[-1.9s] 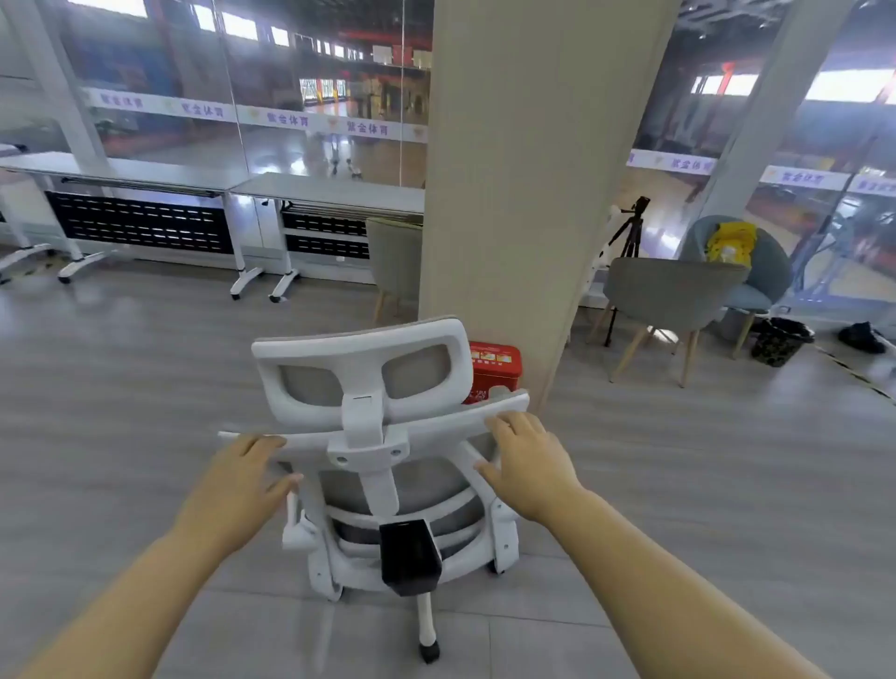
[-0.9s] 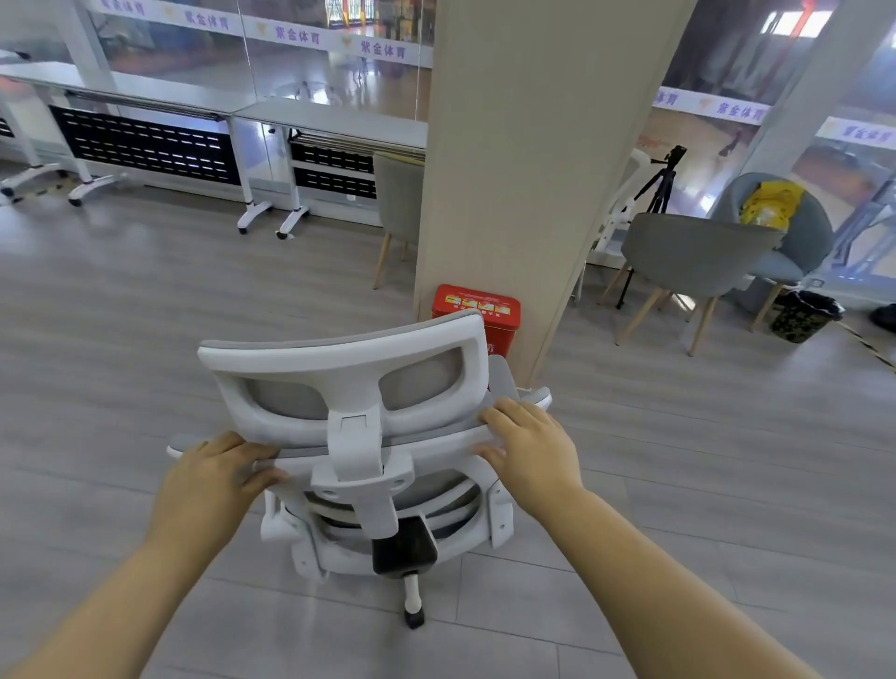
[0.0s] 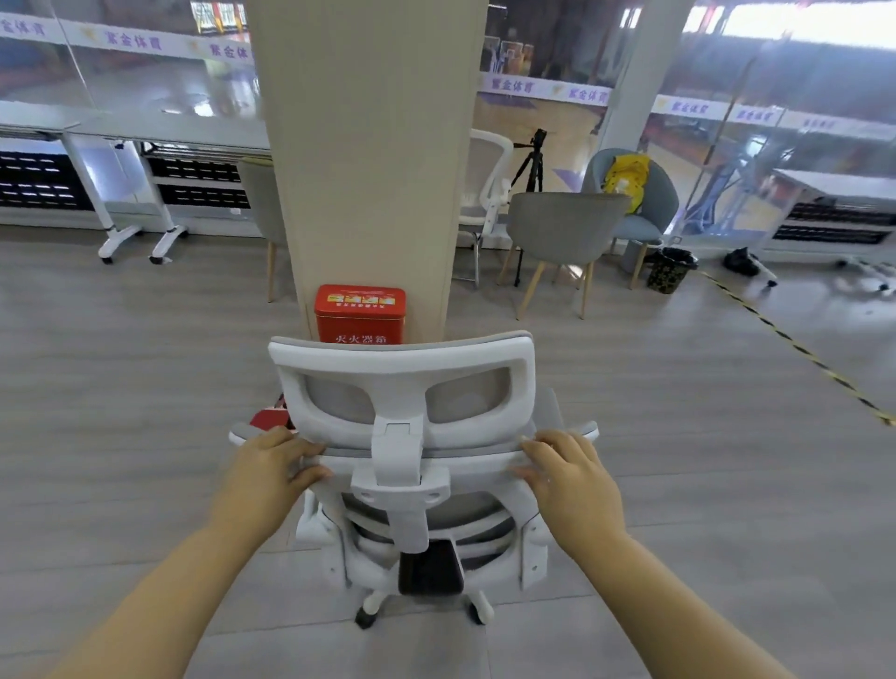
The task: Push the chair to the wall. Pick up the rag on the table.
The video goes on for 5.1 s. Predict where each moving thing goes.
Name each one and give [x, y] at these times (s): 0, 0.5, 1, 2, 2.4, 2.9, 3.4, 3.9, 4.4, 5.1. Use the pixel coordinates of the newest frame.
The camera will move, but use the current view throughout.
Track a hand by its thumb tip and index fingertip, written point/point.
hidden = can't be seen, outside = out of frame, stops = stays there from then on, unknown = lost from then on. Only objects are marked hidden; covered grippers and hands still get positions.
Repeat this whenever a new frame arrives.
white mesh office chair with headrest: [417, 490] [506, 458] [570, 424] [621, 367] [621, 367] [621, 367] [621, 367] [621, 367] [621, 367] hidden
left hand: [319, 474]/[317, 453] [437, 391]/[442, 356] [510, 346]/[518, 314] [367, 344]/[359, 341] [338, 326]/[330, 328] [322, 281]/[318, 284] [419, 287]/[419, 287] [599, 408]/[605, 404] [865, 557]/[866, 550] outside
right hand: [521, 482]/[526, 454] [605, 448]/[606, 417] [648, 382]/[664, 362] [463, 322]/[463, 321] [429, 297]/[428, 298] [405, 272]/[409, 274] [481, 307]/[489, 310] [671, 508]/[688, 515] outside outside

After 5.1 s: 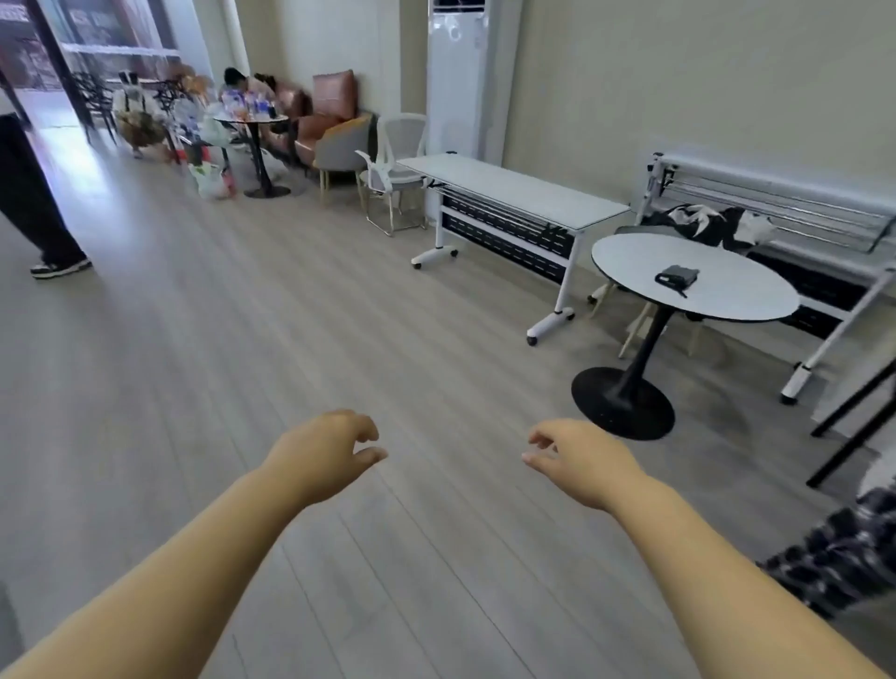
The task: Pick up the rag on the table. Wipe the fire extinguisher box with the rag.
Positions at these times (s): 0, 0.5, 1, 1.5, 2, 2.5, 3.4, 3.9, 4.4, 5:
gray and yellow rag: [676, 277] [676, 277] [676, 277] [676, 277] [676, 277] [675, 276] [672, 262] [629, 253] [533, 266] [457, 348]
left hand: [390, 441]/[380, 429] [496, 326]/[488, 325] [546, 271]/[544, 273] [610, 250]/[607, 253] [630, 250]/[626, 253] [637, 246]/[633, 250] [633, 242]/[627, 246] [602, 256]/[594, 259] [541, 265]/[516, 248] [462, 346]/[432, 330]
right hand: [520, 450]/[527, 438] [584, 341]/[590, 340] [615, 290]/[621, 294] [664, 280]/[669, 283] [677, 272]/[684, 278] [674, 269]/[695, 274] [674, 257]/[681, 255] [637, 250]/[630, 243] [545, 259]/[534, 254] [455, 329]/[455, 326]

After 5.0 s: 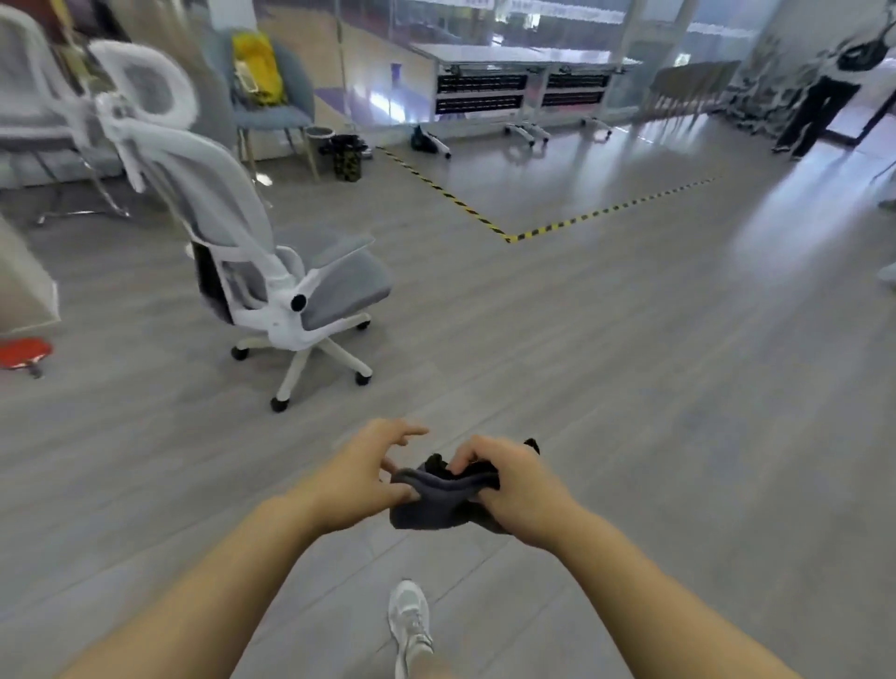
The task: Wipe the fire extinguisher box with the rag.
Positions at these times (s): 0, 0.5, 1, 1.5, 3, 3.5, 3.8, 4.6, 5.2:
gray and yellow rag: [445, 498] [281, 344] [70, 312] outside outside outside outside outside outside
left hand: [418, 491]/[434, 431] [258, 344]/[248, 332] [25, 293]/[28, 276] outside outside outside outside outside outside
right hand: [479, 492]/[455, 475] [310, 333]/[286, 318] [81, 318]/[57, 298] outside outside outside outside outside outside

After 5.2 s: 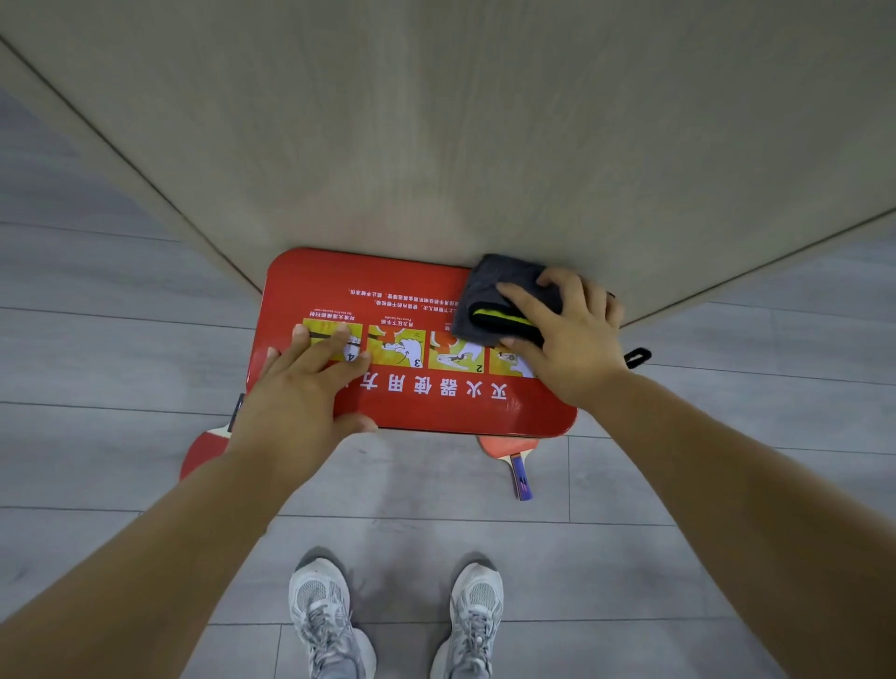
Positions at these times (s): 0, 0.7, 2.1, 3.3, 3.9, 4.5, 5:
gray and yellow rag: [511, 301] [472, 327] [395, 310] [342, 367] [305, 275] [327, 406] [413, 397]
left hand: [381, 413]/[367, 341] [382, 413]/[364, 335] [323, 407]/[291, 320] [281, 408]/[255, 356] [253, 418]/[261, 370] [182, 398]/[201, 379] [278, 428]/[276, 359]
right hand: [505, 332]/[506, 282] [462, 355]/[455, 303] [383, 344]/[371, 282] [336, 413]/[315, 356] [292, 301]/[273, 242] [363, 446]/[291, 406] [420, 447]/[398, 379]

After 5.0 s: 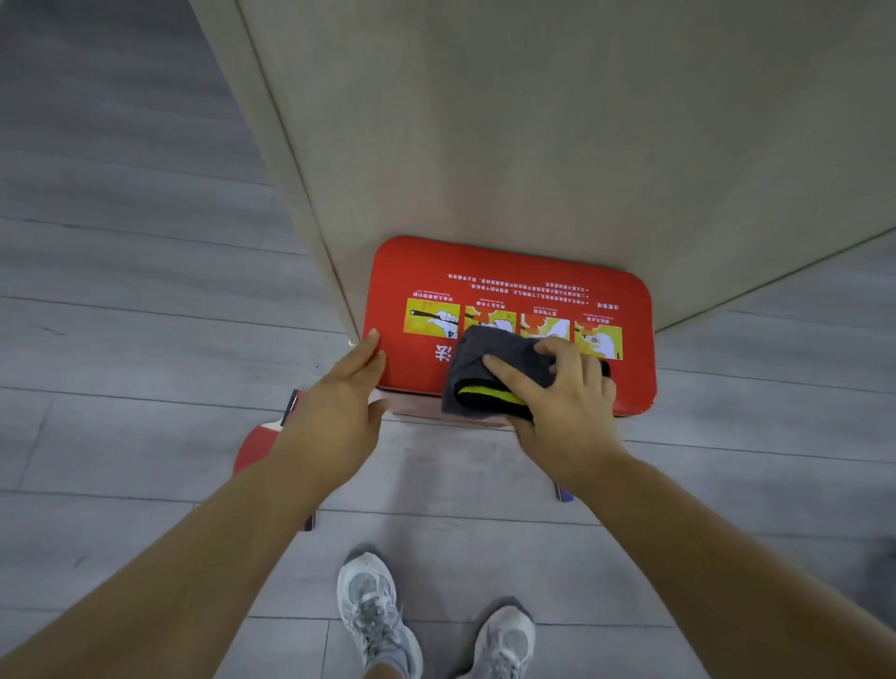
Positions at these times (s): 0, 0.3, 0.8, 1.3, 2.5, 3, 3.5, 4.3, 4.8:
gray and yellow rag: [507, 372] [512, 380] [489, 439] [474, 422] [432, 417] [417, 411] [526, 411] [502, 421] [405, 411]
left hand: [389, 395]/[386, 333] [386, 412]/[378, 348] [391, 446]/[359, 381] [386, 394]/[368, 369] [348, 379]/[366, 373] [341, 375]/[371, 382] [388, 395]/[367, 368] [391, 393]/[364, 377] [379, 391]/[358, 363]
right hand: [509, 421]/[497, 353] [540, 422]/[510, 369] [517, 462]/[492, 430] [497, 435]/[469, 415] [434, 424]/[409, 405] [409, 417]/[384, 398] [543, 430]/[524, 420] [491, 426]/[525, 412] [412, 420]/[389, 403]

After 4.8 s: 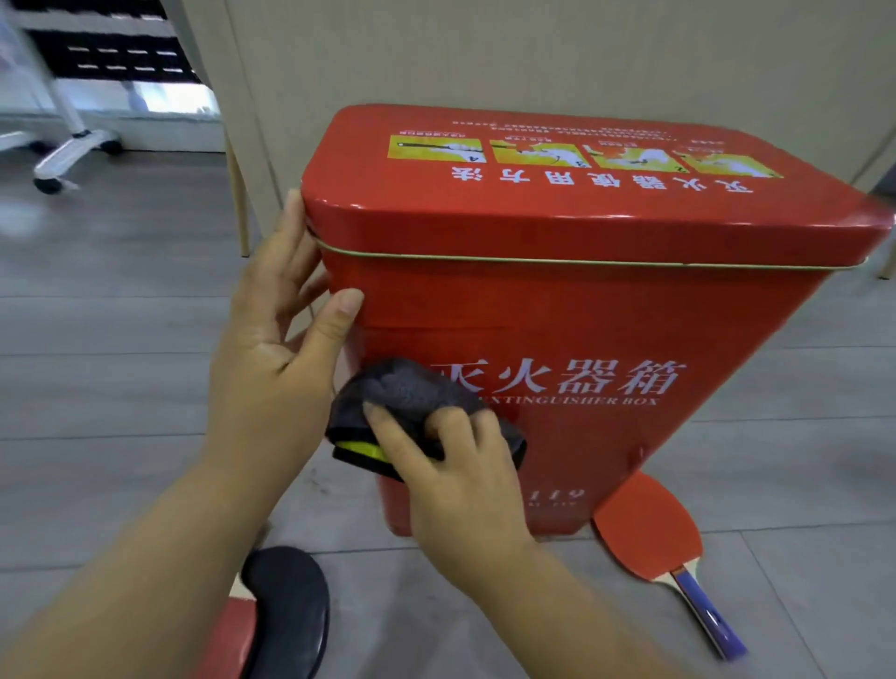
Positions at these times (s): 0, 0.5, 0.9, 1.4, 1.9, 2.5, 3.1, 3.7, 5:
gray and yellow rag: [413, 413] [634, 396] [624, 400] [398, 422] [510, 451] [592, 466] [419, 509] [602, 511] [564, 518]
left hand: [351, 292]/[298, 185] [364, 332]/[360, 303] [355, 338]/[355, 312] [347, 365]/[356, 327] [384, 395]/[365, 357] [384, 400]/[366, 382] [390, 412]/[368, 387] [431, 444]/[380, 413] [419, 465]/[385, 446]
right hand: [428, 438]/[380, 391] [620, 435]/[657, 374] [592, 421]/[652, 381] [401, 443]/[363, 407] [535, 488]/[511, 444] [566, 477]/[607, 452] [434, 540]/[399, 505] [595, 531]/[610, 500] [567, 570]/[570, 526]

